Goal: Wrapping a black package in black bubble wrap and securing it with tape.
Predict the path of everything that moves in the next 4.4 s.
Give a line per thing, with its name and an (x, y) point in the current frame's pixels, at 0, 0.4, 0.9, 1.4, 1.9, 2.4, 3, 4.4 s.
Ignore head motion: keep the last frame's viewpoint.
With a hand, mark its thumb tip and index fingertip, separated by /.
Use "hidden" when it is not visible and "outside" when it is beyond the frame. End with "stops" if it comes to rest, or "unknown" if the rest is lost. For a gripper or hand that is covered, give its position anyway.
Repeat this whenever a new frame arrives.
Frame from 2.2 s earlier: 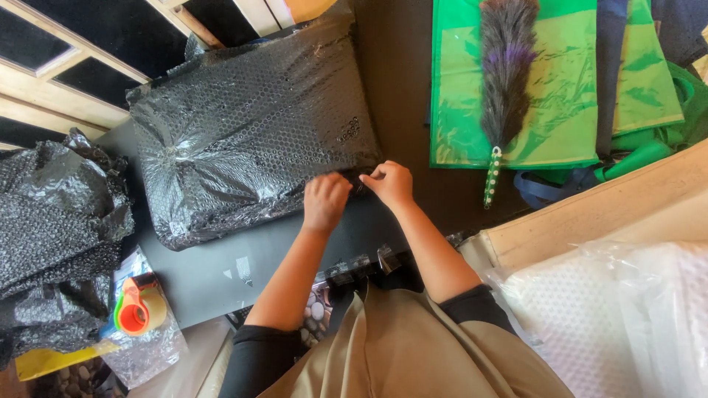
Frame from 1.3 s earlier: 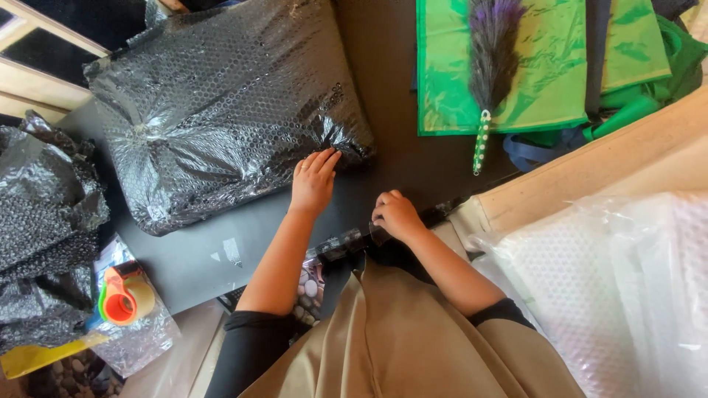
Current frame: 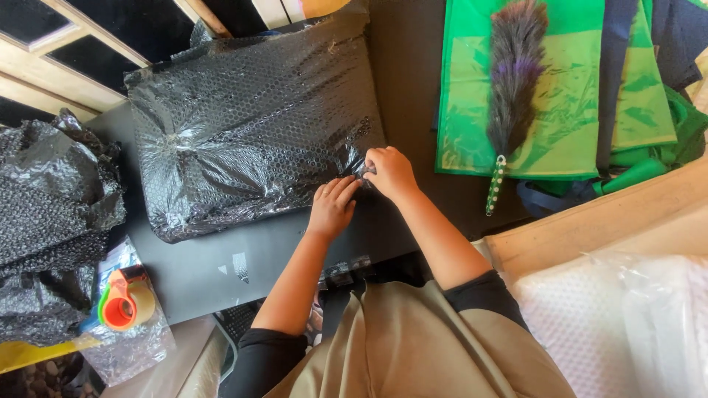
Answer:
black bubble-wrapped package: (257, 127) (255, 127) (263, 124) (265, 122) (252, 150) (219, 191) (309, 199) (253, 169)
left hand: (355, 202)/(359, 181) (353, 204)/(361, 185) (364, 209)/(364, 184) (372, 214)/(366, 185) (299, 228)/(278, 249) (244, 263)/(218, 276) (276, 263)/(252, 246) (198, 263)/(178, 261)
right hand: (368, 178)/(371, 167) (364, 166)/(376, 156) (362, 170)/(390, 150) (388, 142)/(397, 142) (346, 186)/(364, 182) (315, 170)/(335, 154) (406, 251)/(429, 242) (380, 185)/(390, 162)

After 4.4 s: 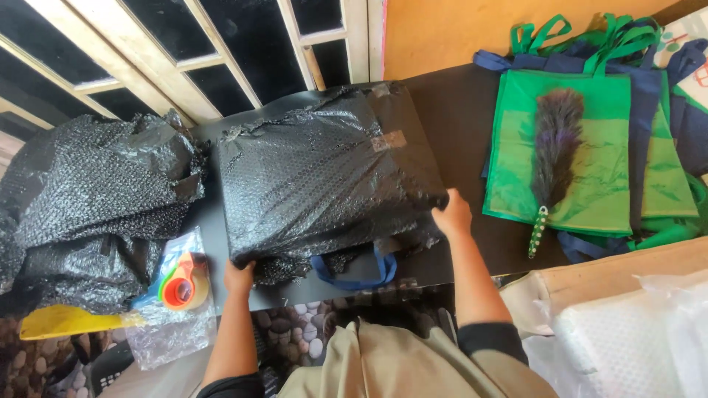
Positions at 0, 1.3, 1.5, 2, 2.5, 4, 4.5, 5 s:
black bubble-wrapped package: (332, 179) (319, 188) (320, 188) (319, 181) (322, 185) (323, 189) (324, 188) (328, 184)
left hand: (254, 260)/(235, 255) (301, 224)/(306, 224) (296, 218)/(301, 219) (307, 220)/(314, 220) (308, 219)/(314, 218) (332, 241)/(344, 242) (343, 254)/(348, 256) (332, 247)/(331, 235)
right hand: (435, 211)/(446, 194) (366, 293)/(365, 284) (338, 257)/(346, 251) (329, 189)/(343, 171) (394, 215)/(397, 205) (375, 198)/(381, 192) (388, 224)/(396, 226) (372, 234)/(366, 236)

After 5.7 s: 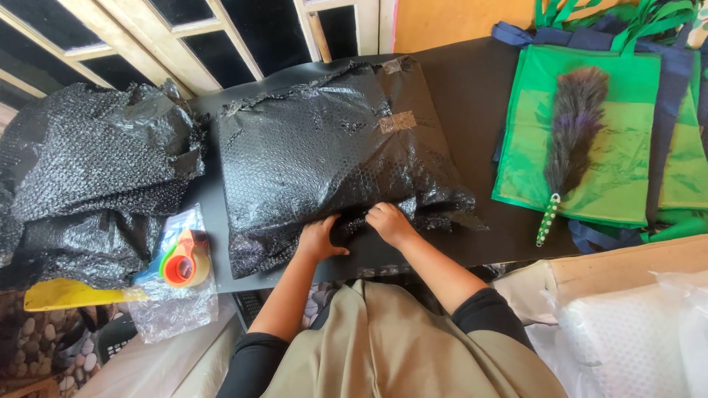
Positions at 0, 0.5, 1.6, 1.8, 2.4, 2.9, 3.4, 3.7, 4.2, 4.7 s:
black bubble-wrapped package: (334, 160) (334, 158) (335, 156) (334, 154) (333, 150) (336, 149) (338, 148) (338, 146) (341, 149) (344, 151)
strip of clear tape: (406, 274) (406, 274) (406, 274) (406, 274) (406, 274) (410, 271) (417, 277) (429, 277) (444, 271) (355, 210)
left hand: (346, 253)/(338, 213) (335, 230)/(338, 215) (328, 222)/(343, 213) (332, 218)/(342, 210) stops
right hand: (366, 219)/(369, 220) (371, 229)/(371, 209) (372, 205)/(378, 204) (378, 202)/(386, 202) (430, 261)/(434, 259) (412, 265)/(408, 260) (412, 266)/(416, 268) (429, 275)/(436, 277) (433, 267)/(438, 259) (353, 207)/(356, 214)

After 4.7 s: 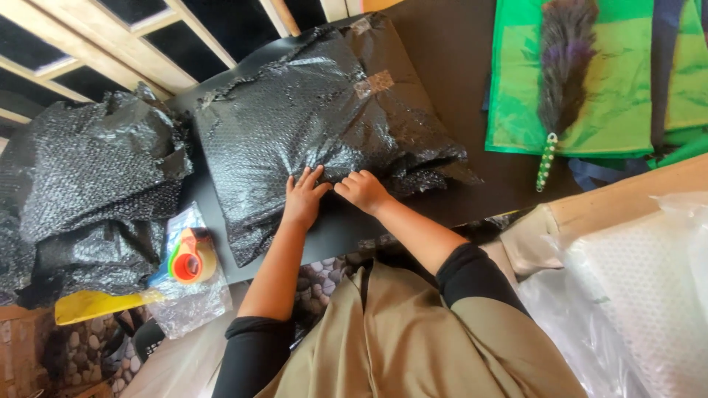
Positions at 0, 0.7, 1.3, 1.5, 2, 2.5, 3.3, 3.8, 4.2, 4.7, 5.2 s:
black bubble-wrapped package: (321, 127) (312, 130) (316, 130) (317, 131) (312, 132) (311, 131) (299, 129) (297, 128) (298, 127) (292, 122) (299, 123)
strip of clear tape: (335, 185) (332, 170) (338, 168) (338, 168) hidden hidden hidden hidden hidden hidden hidden
left hand: (321, 193)/(330, 189) (342, 186)/(329, 185) (337, 181)/(328, 185) (336, 192)/(330, 189) (286, 294)/(286, 291) (238, 267)/(215, 267) (258, 252)/(233, 237) (259, 232)/(261, 221) (250, 230)/(248, 227) (236, 217)/(239, 215) (238, 215)/(236, 212)
right hand: (339, 182)/(343, 189) (338, 177)/(338, 179) (349, 183)/(353, 182) (350, 185)/(348, 179) (353, 170)/(332, 177) (293, 243)/(278, 236) (277, 233)/(277, 234) (247, 228)/(252, 233) (255, 212)/(252, 211) (249, 214)/(253, 199) (354, 185)/(362, 175)

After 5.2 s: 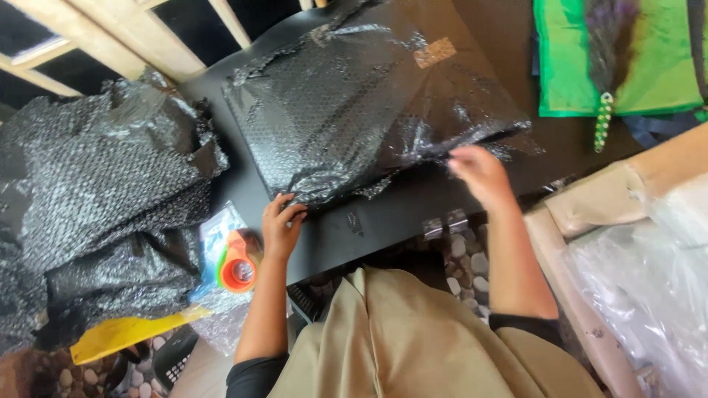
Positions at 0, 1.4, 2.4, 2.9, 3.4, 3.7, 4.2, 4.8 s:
strip of clear tape: (457, 221) (385, 221) (311, 209) (310, 209) (298, 202) (305, 197) hidden hidden
left hand: (303, 211)/(303, 207) (304, 212)/(305, 209) (313, 213)/(303, 210) (308, 212)/(288, 221) (307, 212)/(290, 206) (317, 211)/(298, 189) (315, 195)/(314, 168) (461, 177)/(476, 139)
right hand: (451, 162)/(454, 151) (391, 232)/(393, 224) (314, 205)/(317, 201) (315, 210)/(322, 209) (304, 207)/(296, 203) (311, 206)/(298, 191) (496, 162)/(496, 154) (506, 151)/(513, 138)

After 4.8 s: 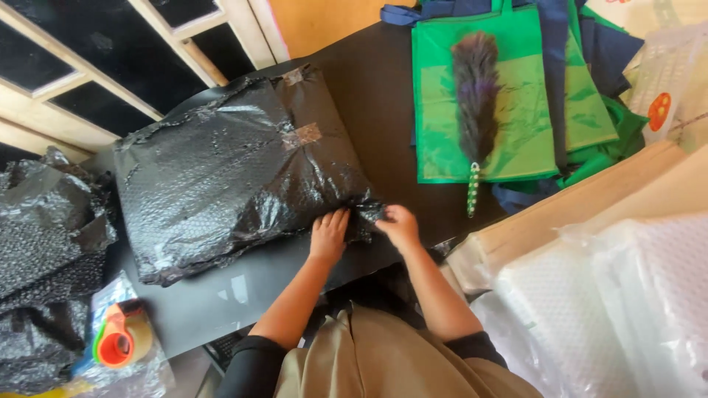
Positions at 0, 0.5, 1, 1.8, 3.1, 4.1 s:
black bubble-wrapped package: (243, 177) (249, 170) (251, 167) (249, 166) (247, 168) (254, 160)
strip of clear tape: (317, 293) (317, 293) (317, 293) (317, 293) (311, 299) (330, 183)
left hand: (342, 245)/(348, 211) (343, 226)/(346, 223) (344, 207)/(339, 206) (276, 259)/(274, 253) (310, 306)/(309, 309) (331, 205)/(330, 185)
right hand: (375, 222)/(386, 207) (354, 219)/(342, 204) (351, 209)/(352, 206) (346, 190)/(357, 179) stops

